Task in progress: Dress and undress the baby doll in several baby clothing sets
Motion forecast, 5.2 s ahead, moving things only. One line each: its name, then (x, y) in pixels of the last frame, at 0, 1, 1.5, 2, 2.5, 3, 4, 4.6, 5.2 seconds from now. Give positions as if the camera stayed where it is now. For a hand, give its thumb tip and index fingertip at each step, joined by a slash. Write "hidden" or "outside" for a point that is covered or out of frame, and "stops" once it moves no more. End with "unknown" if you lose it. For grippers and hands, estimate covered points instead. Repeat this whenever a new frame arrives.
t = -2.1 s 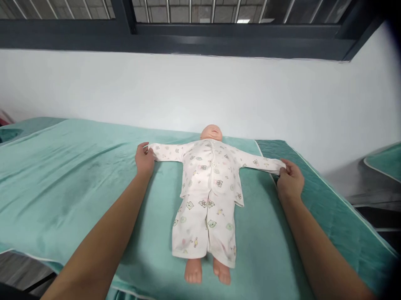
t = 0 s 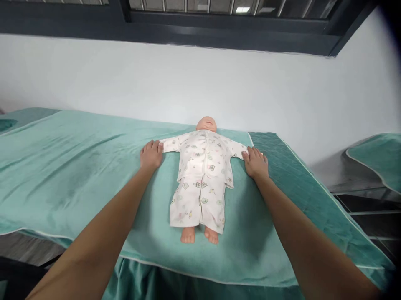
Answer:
white printed baby romper: (199, 204) (196, 197) (196, 195) (197, 195) (198, 198) (201, 192) (203, 199) stops
left hand: (162, 145)/(161, 141) (173, 225)/(175, 218) (174, 224)/(175, 217) (176, 227)/(174, 214) (171, 235)/(172, 223) (201, 228)/(205, 220) (191, 243)/(192, 226) (188, 239)/(188, 230) (162, 207)/(163, 197)
right hand: (245, 152)/(247, 147) (202, 231)/(196, 224) (199, 227)/(195, 225) (197, 221)/(194, 221) (204, 242)/(197, 238) (220, 234)/(221, 223) (232, 245)/(227, 239) (231, 241)/(227, 233) (242, 202)/(241, 200)

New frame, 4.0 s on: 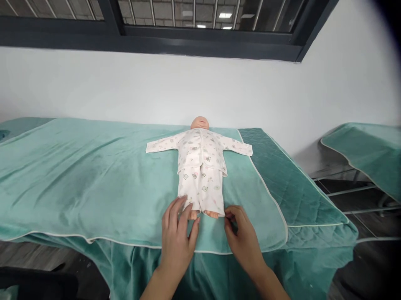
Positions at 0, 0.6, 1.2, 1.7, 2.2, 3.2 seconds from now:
left hand: (194, 220)/(194, 206) (192, 219)/(192, 210) (167, 194)/(167, 187) (187, 154)/(183, 149) (181, 151)/(180, 149) (160, 155)/(155, 145)
right hand: (228, 219)/(224, 215) (227, 217)/(224, 211) (233, 185)/(234, 184) (215, 150)/(212, 155) (216, 149)/(214, 151) (242, 155)/(246, 155)

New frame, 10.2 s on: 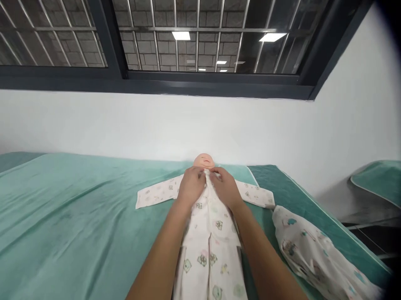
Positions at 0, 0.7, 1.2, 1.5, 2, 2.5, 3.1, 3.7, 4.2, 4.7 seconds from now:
left hand: (203, 173)/(207, 171) (203, 174)/(208, 170) (203, 174)/(210, 169) (203, 176)/(207, 171) (204, 188)/(209, 181) (205, 187)/(209, 182) (206, 187)/(210, 181) (205, 188)/(211, 181) (205, 189)/(212, 181) (205, 191)/(211, 189)
right hand: (213, 173)/(210, 171) (212, 176)/(206, 176) (210, 176)/(204, 174) (212, 178)/(206, 174) (216, 190)/(211, 182) (217, 188)/(211, 184) (217, 189)/(211, 186) (212, 186)/(210, 186) (215, 184)/(214, 185) (216, 188)/(216, 192)

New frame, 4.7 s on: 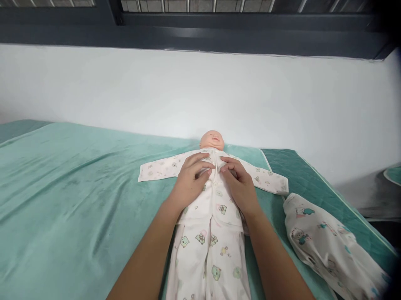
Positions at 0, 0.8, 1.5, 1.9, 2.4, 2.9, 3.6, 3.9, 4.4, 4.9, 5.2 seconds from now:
white printed baby jacket: (212, 187) (212, 187) (213, 186) (212, 186) (213, 186) (229, 186) (238, 188) (246, 181) (242, 173) (246, 183) (246, 185)
left hand: (209, 170)/(217, 169) (215, 184)/(213, 188) (214, 183)/(213, 188) (214, 184)/(214, 188) (218, 186)/(212, 187) (205, 169)/(202, 172) (194, 161)/(192, 166) (173, 156)/(173, 162) (189, 161)/(195, 154) (173, 158)/(181, 157) (173, 158)/(181, 156)
right hand: (223, 168)/(222, 173) (217, 188)/(218, 185) (217, 184)/(218, 185) (218, 184)/(219, 186) (218, 182)/(215, 186) (230, 172)/(229, 177) (230, 167)/(230, 166) (249, 166)/(251, 166) (234, 163)/(238, 151) (243, 158)/(242, 163) (245, 156)/(244, 140)

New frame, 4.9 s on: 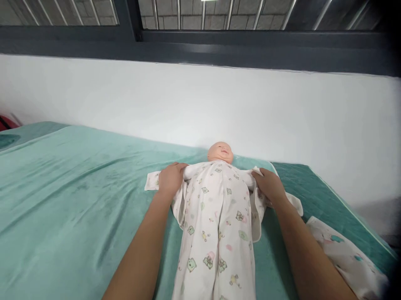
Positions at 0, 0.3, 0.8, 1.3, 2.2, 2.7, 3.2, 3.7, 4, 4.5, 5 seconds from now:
white printed baby jacket: (258, 200) (257, 203) (260, 216) (182, 210) (185, 203) (189, 204) (185, 205) (257, 220) (257, 210) (253, 207) (253, 208)
baby doll: (219, 213) (219, 213) (219, 213) (219, 213) (226, 220) (230, 226) (220, 225) (224, 214) (224, 210) (216, 210) (213, 210)
left hand: (182, 168)/(189, 167) (182, 168)/(189, 166) (185, 181)/(189, 167) (182, 182)/(187, 168) (172, 173)/(177, 164) (172, 175)/(174, 165) (179, 175)/(181, 169) (201, 176)/(208, 166) (255, 185)/(253, 181) (243, 181)/(246, 179) (254, 187)/(254, 181)
right hand: (253, 172)/(252, 177) (257, 172)/(257, 155) (251, 191)/(242, 175) (225, 177)/(218, 162) (190, 174)/(188, 169) (192, 172)/(190, 166) (213, 159)/(211, 154) (256, 184)/(254, 176) (267, 184)/(264, 177) (269, 184)/(268, 181) (267, 184)/(266, 182)

